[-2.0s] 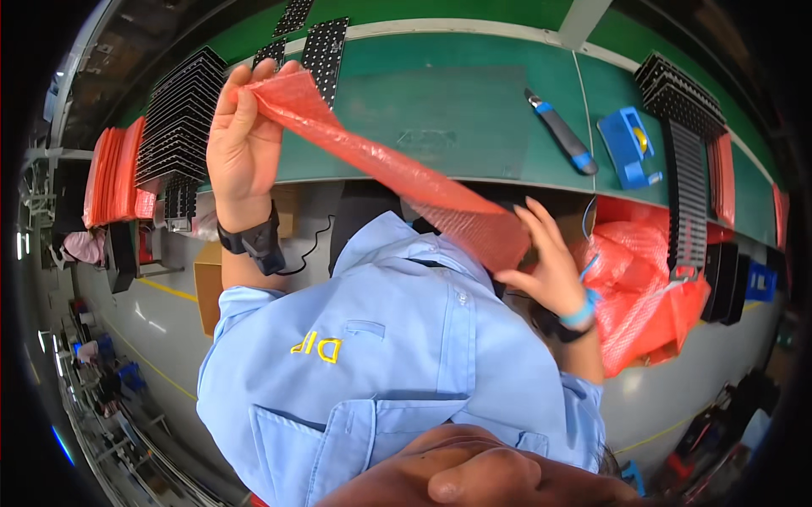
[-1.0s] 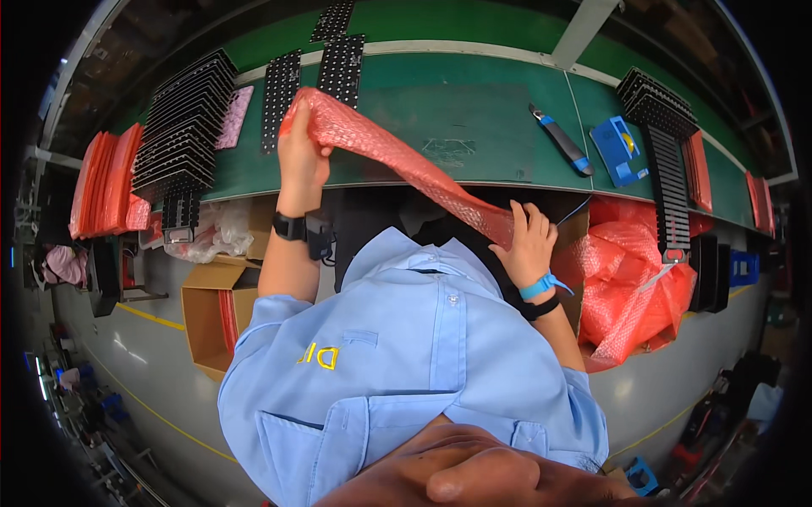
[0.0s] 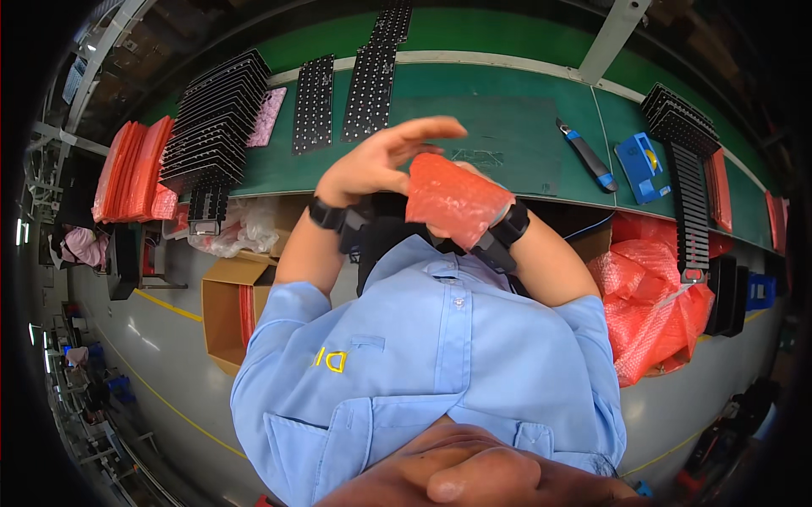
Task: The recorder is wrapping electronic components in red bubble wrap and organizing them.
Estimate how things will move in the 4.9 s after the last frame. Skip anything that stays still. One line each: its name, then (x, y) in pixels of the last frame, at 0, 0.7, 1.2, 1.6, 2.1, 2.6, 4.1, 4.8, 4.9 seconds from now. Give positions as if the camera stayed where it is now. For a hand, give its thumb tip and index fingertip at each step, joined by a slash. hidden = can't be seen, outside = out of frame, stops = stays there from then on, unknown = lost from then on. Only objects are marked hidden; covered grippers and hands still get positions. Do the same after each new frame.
red bubble wrap strip: (454, 199) (407, 155) (483, 115) (477, 112) (483, 155) (498, 184) (382, 97) (483, 259) (482, 253)
black circuit board: (392, 23) (392, 23) (392, 23) outside (533, 10) (509, 88) (173, 238) (92, 331) (151, 302)
left hand: (426, 157)/(436, 130) (358, 85)/(333, 39) (470, 95)/(454, 45) (454, 42)/(416, 28) (484, 101)/(484, 101) (471, 112)/(449, 112) (368, 105)/(398, 80) (416, 135)/(430, 108) (428, 137)/(439, 103)
right hand: (426, 193)/(414, 195) (466, 259)/(470, 251) (466, 176)/(474, 141) (460, 176)/(467, 138) (494, 124)/(488, 118) (504, 128)/(498, 120) (480, 201)/(476, 194) (476, 156)/(482, 45) (464, 147)/(448, 77)

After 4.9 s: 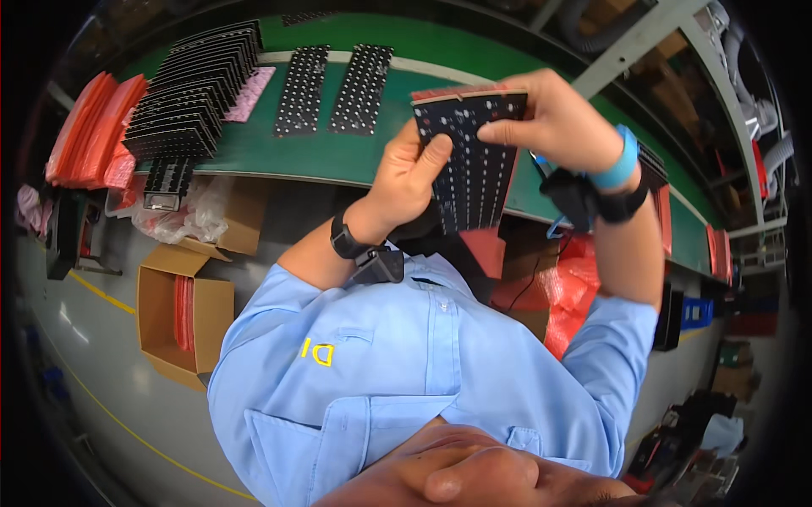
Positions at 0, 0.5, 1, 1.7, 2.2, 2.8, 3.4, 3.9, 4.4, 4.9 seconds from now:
red bubble wrap strip: (485, 247) (536, 215) (480, 188) (449, 170) (451, 165) (450, 152) (459, 139) (442, 177) (421, 230) (421, 224)
black circuit board: (472, 158) (608, 81) (628, 68) (449, 149) hidden hidden hidden hidden hidden hidden
black circuit board: (306, 18) (306, 18) (306, 18) (306, 18) hidden hidden (391, 20) (499, 90) (468, 127) (453, 119)
left hand: (452, 139)/(463, 111) (493, 240)/(501, 237) (427, 228)/(436, 221) (412, 207)/(413, 208) (412, 206)/(418, 207) (396, 188)/(383, 188) (369, 34)/(365, 9) (429, 146)/(412, 93) (427, 199)/(406, 145) (423, 196)/(417, 156)

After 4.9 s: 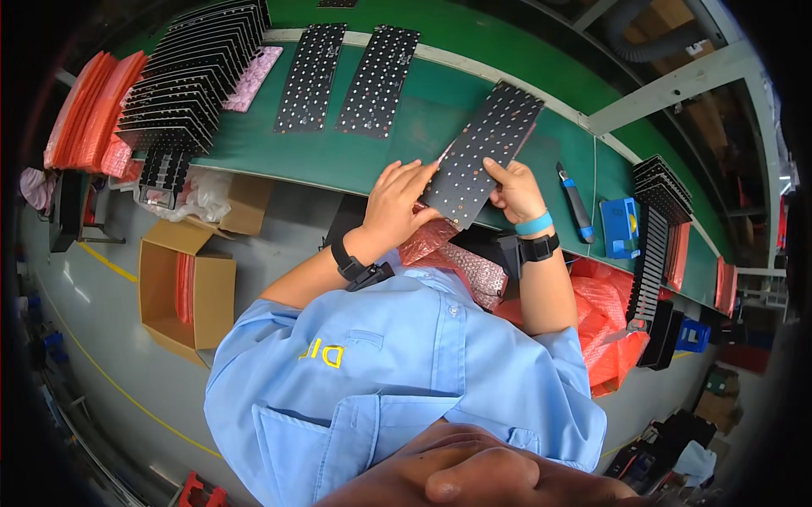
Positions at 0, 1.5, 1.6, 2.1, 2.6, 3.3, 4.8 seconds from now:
red bubble wrap strip: (431, 241) (444, 251) (442, 251) (484, 258) (467, 182) (462, 166) (432, 254)
black circuit board: (483, 155) (464, 160) (468, 155) (622, 148) hidden hidden hidden
black circuit board: (337, 3) (337, 3) (337, 3) (337, 3) (337, 3) (337, 3) (470, 174)
left hand: (438, 210)/(435, 167) (436, 220)/(427, 181) (435, 216)/(428, 174) (446, 282)/(461, 269) (432, 219)/(438, 214) (424, 206)/(426, 227) (418, 204)/(429, 217)
right hand: (490, 159)/(486, 175) (515, 108)/(519, 106) (526, 101)/(528, 99) (719, 86)/(725, 50) (555, 112)/(551, 99) (457, 204)/(455, 190) (470, 183)/(498, 155)

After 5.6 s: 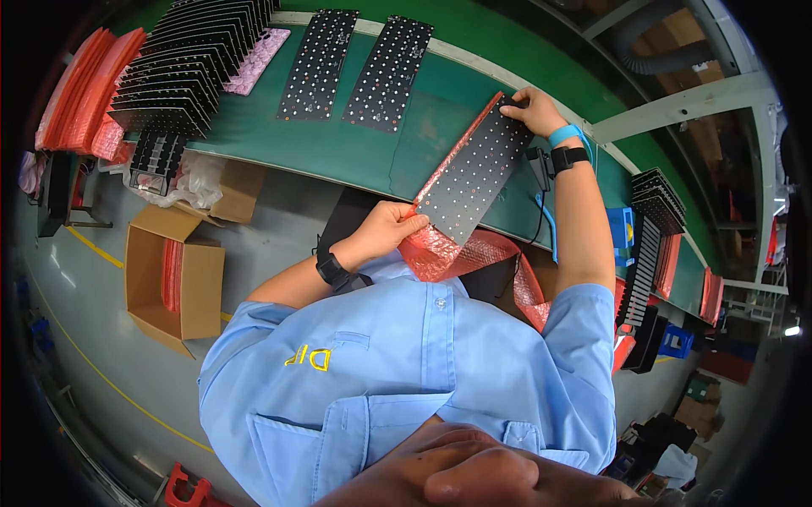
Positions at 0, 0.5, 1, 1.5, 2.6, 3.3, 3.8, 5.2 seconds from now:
red bubble wrap strip: (434, 251) (437, 255) (506, 214) (483, 168) (452, 191) (423, 250) (416, 252) (456, 163)
black circuit board: (475, 171) (483, 169) (620, 123) hidden hidden hidden hidden hidden
black circuit board: (388, 74) (388, 74) (388, 74) (388, 74) (389, 77) (469, 167) (476, 167) hidden
left hand: (426, 216)/(430, 227) (426, 213)/(429, 224) (443, 247)/(445, 249) (430, 224)/(433, 226) (413, 213)/(417, 227) (411, 207)/(415, 219) (407, 205)/(408, 218) (405, 236)/(410, 227)
right hand: (502, 109)/(514, 101) (517, 108)/(521, 101) (667, 95)/(669, 73) (456, 200)/(465, 182) (427, 34)/(439, 33) (524, 123)/(520, 113) (522, 118)/(524, 120) (417, 209)/(440, 177)

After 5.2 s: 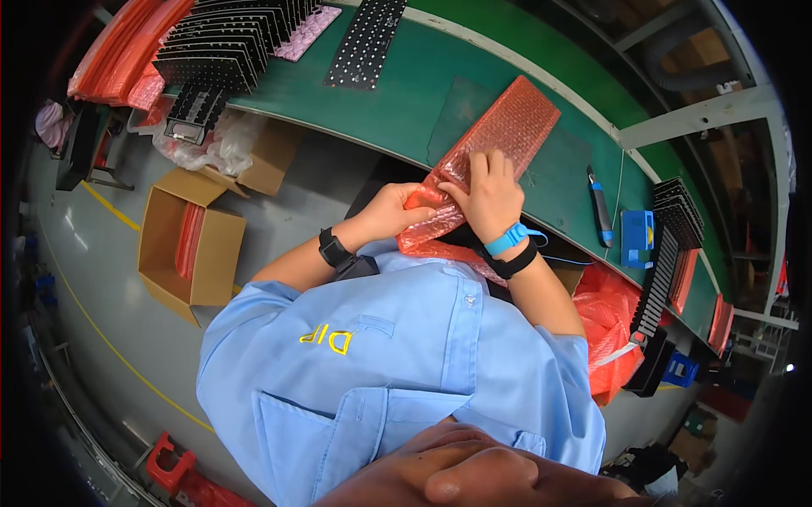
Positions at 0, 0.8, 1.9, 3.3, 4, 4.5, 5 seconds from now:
red bubble wrap strip: (488, 146) (456, 168) (410, 210) (495, 180) stops
black circuit board: hidden outside (480, 137) (506, 184) stops
left hand: (433, 212)/(439, 205) (410, 200)/(406, 208) (412, 168)/(415, 181) (393, 185)/(394, 168) stops
right hand: (448, 186)/(473, 157) outside (548, 111)/(551, 104) (534, 203)/(550, 195) (540, 205)/(549, 198) (539, 202)/(550, 191) (542, 201)/(563, 183)

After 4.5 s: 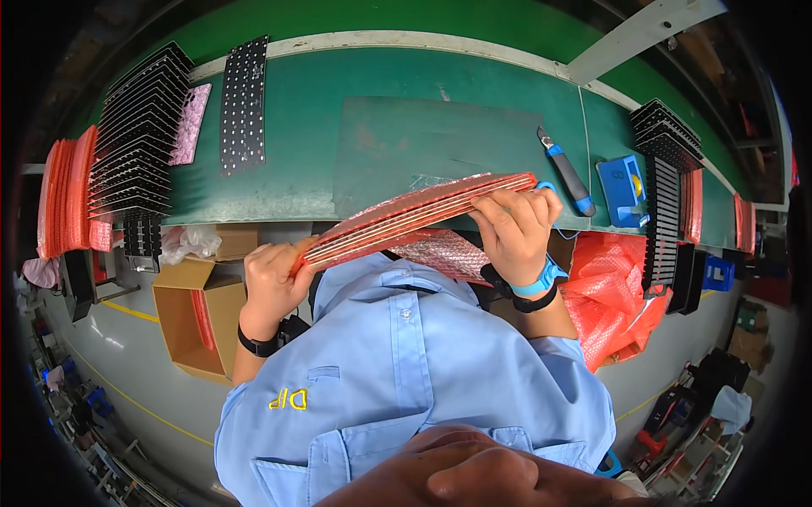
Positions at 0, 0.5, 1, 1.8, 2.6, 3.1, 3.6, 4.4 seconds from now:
red bubble wrap strip: (412, 213) (406, 212) (350, 267) (416, 197) (413, 188) (374, 187) (416, 185) (429, 158)
black circuit board: (416, 226) (410, 224) (465, 197) hidden hidden hidden hidden hidden
left hand: (318, 258)/(315, 238) (317, 259)/(313, 239) (350, 226)/(358, 223) (392, 214)/(404, 221) (383, 248)/(388, 234) (329, 261)/(335, 253) (380, 237)/(391, 228) (385, 220)/(389, 224)
right hand: (478, 211)/(482, 200) (481, 208)/(496, 184) (583, 169)/(586, 103) (453, 110)/(454, 104) (445, 137)/(475, 124) (433, 138)/(461, 123) (419, 159)/(442, 141) (440, 164)/(461, 133)

